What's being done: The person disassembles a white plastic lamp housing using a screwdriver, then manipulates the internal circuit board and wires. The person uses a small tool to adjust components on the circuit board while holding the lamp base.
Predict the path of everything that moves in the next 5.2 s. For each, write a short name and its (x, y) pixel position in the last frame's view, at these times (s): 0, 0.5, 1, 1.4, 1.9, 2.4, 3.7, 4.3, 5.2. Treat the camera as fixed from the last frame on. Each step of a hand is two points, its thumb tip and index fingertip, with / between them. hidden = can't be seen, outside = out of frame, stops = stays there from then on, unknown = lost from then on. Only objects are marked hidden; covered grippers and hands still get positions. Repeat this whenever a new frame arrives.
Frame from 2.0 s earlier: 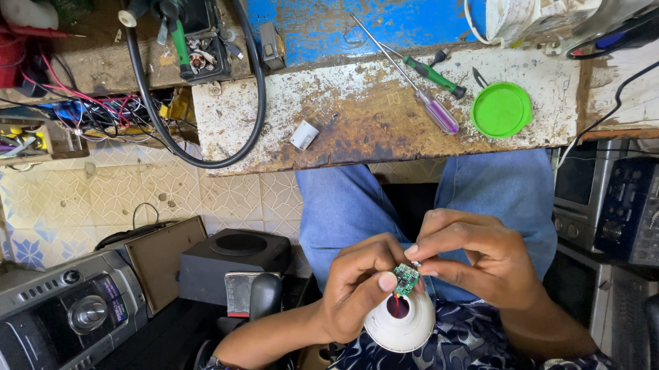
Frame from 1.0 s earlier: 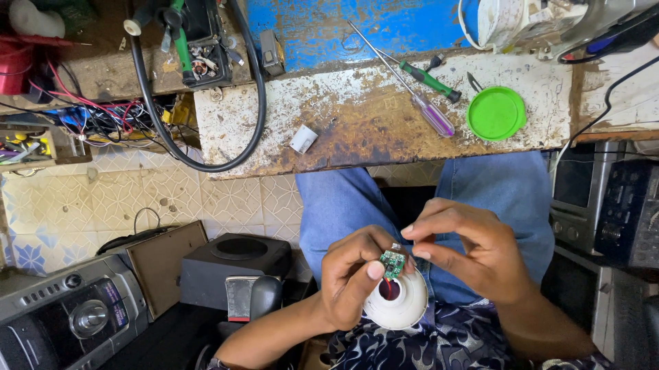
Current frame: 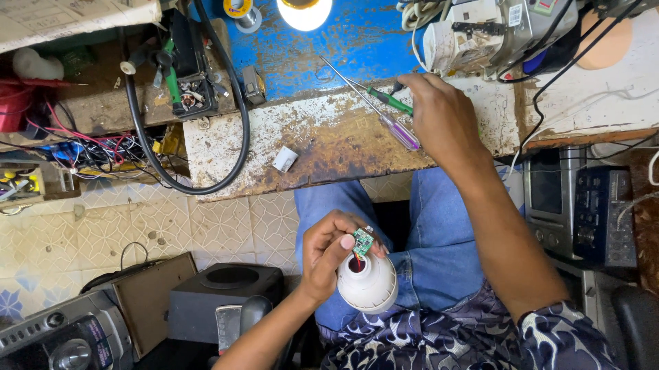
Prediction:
white lamp housing with green circuit board: (367, 280) (393, 277) (397, 275) (393, 271) (397, 277) (396, 276) (395, 276) stops
small thin dark tool: (395, 89) (402, 92) (403, 95) (407, 155) (459, 206) (444, 208) (414, 240) stops
left hand: (351, 237)/(357, 245) (384, 236)/(390, 239) (394, 236)/(399, 238) (395, 230)/(401, 224) (404, 241)/(406, 234) (404, 242)/(407, 238) (408, 247)/(413, 243) (407, 249)/(412, 245) (397, 236)/(415, 235)
right hand: (421, 94)/(401, 79) (402, 96)/(407, 89) (414, 93)/(413, 95) (415, 161)/(410, 154) (464, 205)/(459, 203) (444, 206)/(437, 198) (425, 246)/(415, 238) (417, 243)/(407, 238) (422, 246)/(419, 241)

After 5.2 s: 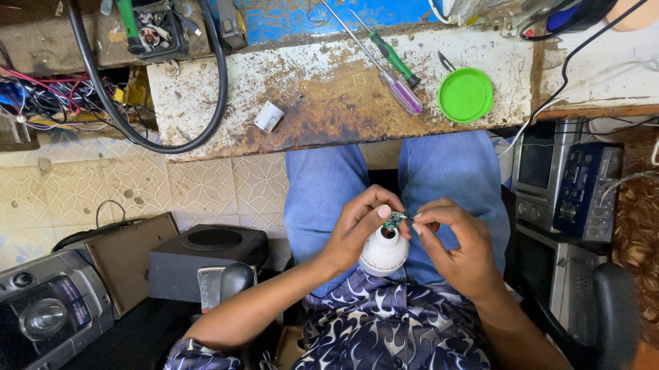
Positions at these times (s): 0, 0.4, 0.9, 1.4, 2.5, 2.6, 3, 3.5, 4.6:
small thin dark tool: (411, 219) (401, 224) (391, 230) (387, 232) (390, 230) (390, 229) hidden hidden (395, 237)
left hand: (392, 211)/(410, 211) (374, 204)/(393, 197) (380, 205)/(395, 201) (378, 204)/(394, 203) (380, 208)/(397, 201) (380, 209)/(396, 201) (382, 209)/(397, 203) (381, 210)/(397, 201) (375, 211)/(394, 198)
right hand: (417, 222)/(414, 216) (405, 227)/(400, 226) (394, 239)/(392, 234) (386, 243)/(386, 236) (389, 236)/(394, 226) (389, 235)/(393, 221) (392, 233)/(386, 222) (390, 237)/(387, 227) (399, 231)/(394, 221)

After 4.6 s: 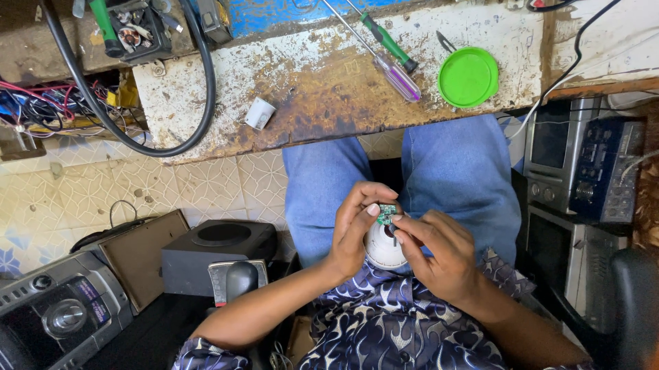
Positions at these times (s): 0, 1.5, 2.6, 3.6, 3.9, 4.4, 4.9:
small thin dark tool: (394, 235) (411, 227) (399, 213) hidden hidden hidden hidden
right hand: (398, 228)/(393, 218) (411, 236)/(417, 228) (400, 215)/(394, 209) (404, 211)/(403, 211) stops

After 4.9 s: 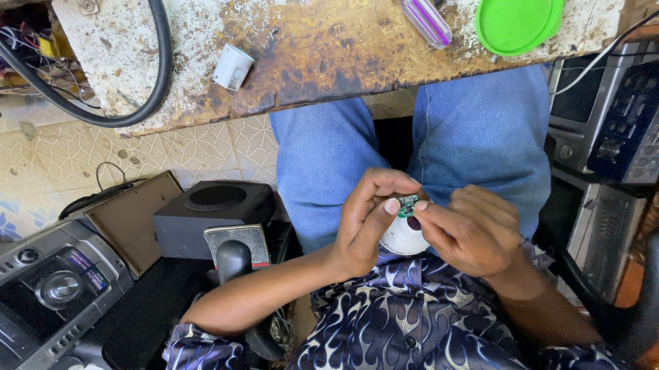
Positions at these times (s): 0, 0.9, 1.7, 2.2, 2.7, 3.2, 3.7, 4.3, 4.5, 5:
left hand: (391, 202)/(414, 182) (394, 204)/(419, 186) (403, 215)/(422, 185) (400, 212)/(422, 185) (401, 214)/(423, 186) (400, 209)/(423, 185) (399, 204)/(422, 182) stops
right hand: (424, 202)/(419, 202) (411, 235)/(415, 223) (413, 215)/(412, 212) (416, 216)/(415, 211) (414, 216)/(414, 212) (415, 214)/(410, 214) (414, 221)/(406, 214) (412, 244)/(409, 224) (426, 267)/(421, 233) (432, 247)/(426, 223)

